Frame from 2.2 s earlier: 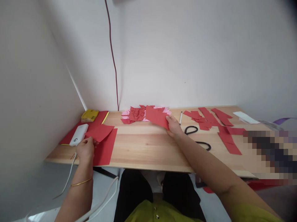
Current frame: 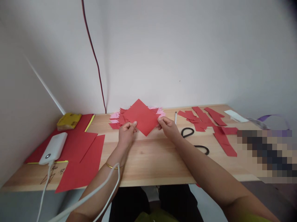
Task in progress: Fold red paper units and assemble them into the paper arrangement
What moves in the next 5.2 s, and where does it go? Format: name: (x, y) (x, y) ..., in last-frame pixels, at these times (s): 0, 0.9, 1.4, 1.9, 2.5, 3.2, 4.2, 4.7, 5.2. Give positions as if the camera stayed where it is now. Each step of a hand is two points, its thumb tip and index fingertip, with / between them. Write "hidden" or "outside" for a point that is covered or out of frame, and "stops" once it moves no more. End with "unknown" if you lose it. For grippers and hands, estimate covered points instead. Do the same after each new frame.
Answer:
red paper square: (142, 117) (140, 120) (139, 118) (137, 119) (135, 120) (130, 121) stops
left hand: (136, 122)/(134, 130) (134, 120)/(137, 115) (133, 120)/(140, 116) (144, 126)/(142, 123) (142, 125)/(140, 122) (142, 125)/(141, 124) (145, 127)/(144, 128) stops
right hand: (159, 119)/(158, 125) (155, 127)/(152, 119) (155, 126)/(155, 127) (152, 128)/(153, 126) (150, 129)/(150, 130) (149, 130)/(148, 131) (150, 130)/(148, 132) (150, 130)/(148, 129) (151, 131)/(152, 133)

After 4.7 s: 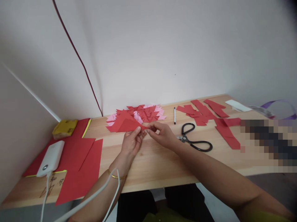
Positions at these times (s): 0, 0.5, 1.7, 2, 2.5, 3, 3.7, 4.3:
red paper square: (126, 123) (125, 122) (134, 124) (138, 125) (139, 126) (143, 123) (141, 129) (139, 143)
left hand: (141, 127)/(140, 130) (141, 128)/(140, 129) (146, 131)/(143, 124) (150, 133)/(146, 125) (150, 133)/(146, 125) (139, 127)/(138, 129) (121, 123)/(121, 122) (145, 154)/(149, 153)
right hand: (148, 130)/(145, 130) (149, 131)/(150, 133) (149, 127)/(149, 129) (149, 127)/(150, 131) (149, 127)/(151, 131) (152, 124)/(154, 128) (150, 128)/(154, 132) (146, 143)/(148, 144)

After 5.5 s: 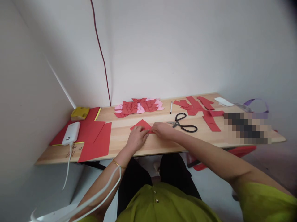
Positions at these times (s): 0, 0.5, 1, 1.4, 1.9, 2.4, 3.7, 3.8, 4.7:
red paper square: (142, 126) (143, 127) (144, 128) (144, 129) (144, 128) (144, 128) (144, 128) (145, 129) (148, 132)
black-handled scissors: (182, 123) (182, 123) (182, 123) (184, 123) (190, 119) stops
left hand: (148, 134)/(149, 131) (153, 143)/(152, 133) (136, 139)/(136, 133) (137, 139)/(136, 133) (137, 140)/(136, 133) (137, 140)/(136, 133) (147, 147)/(142, 132) (146, 147)/(142, 132) (150, 145)/(149, 135)
right hand: (152, 128)/(151, 131) (158, 137)/(155, 134) (158, 137)/(155, 134) (164, 132)/(161, 129) (170, 123)/(167, 119) (138, 147)/(138, 134) (156, 147)/(155, 135) (156, 149)/(155, 137) (158, 146)/(152, 142)

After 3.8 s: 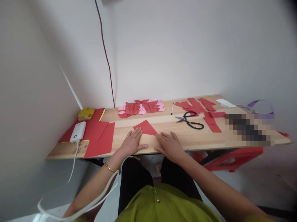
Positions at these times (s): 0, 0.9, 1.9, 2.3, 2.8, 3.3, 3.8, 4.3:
left hand: (147, 146)/(143, 131) (150, 143)/(150, 135) (153, 151)/(150, 133) (151, 145)/(149, 132) (152, 140)/(146, 130) (147, 135)/(140, 126) (143, 132)/(142, 126) (146, 135)/(147, 132)
right hand: (156, 148)/(156, 137) (158, 145)/(153, 141) (151, 139)/(154, 131) (152, 145)/(153, 131) (152, 145)/(153, 131) (151, 145)/(153, 131) (151, 145)/(152, 132) (154, 137)/(154, 133)

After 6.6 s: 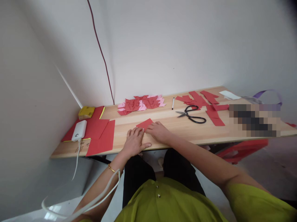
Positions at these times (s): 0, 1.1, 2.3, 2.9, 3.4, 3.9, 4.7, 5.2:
red paper square: (145, 125) (150, 128) (149, 126) (149, 127) (148, 127) (149, 126) (150, 126) (145, 126)
left hand: (150, 144)/(145, 130) (150, 144)/(145, 130) (145, 131)/(143, 128) (140, 130)/(142, 128) (138, 131)/(141, 128) (146, 129)/(142, 129) (149, 130)/(148, 124) (159, 145)/(153, 127)
right hand: (149, 135)/(146, 133) (168, 139)/(164, 138) (163, 137)/(156, 135) stops

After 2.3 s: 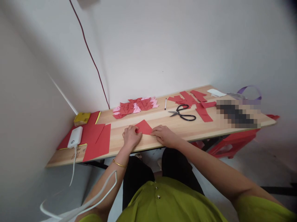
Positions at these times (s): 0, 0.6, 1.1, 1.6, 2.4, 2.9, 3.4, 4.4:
left hand: (140, 132)/(139, 130) (136, 132)/(138, 130) (134, 133)/(137, 129) (141, 130)/(137, 131) (143, 131)/(142, 126) (154, 145)/(148, 128) unknown

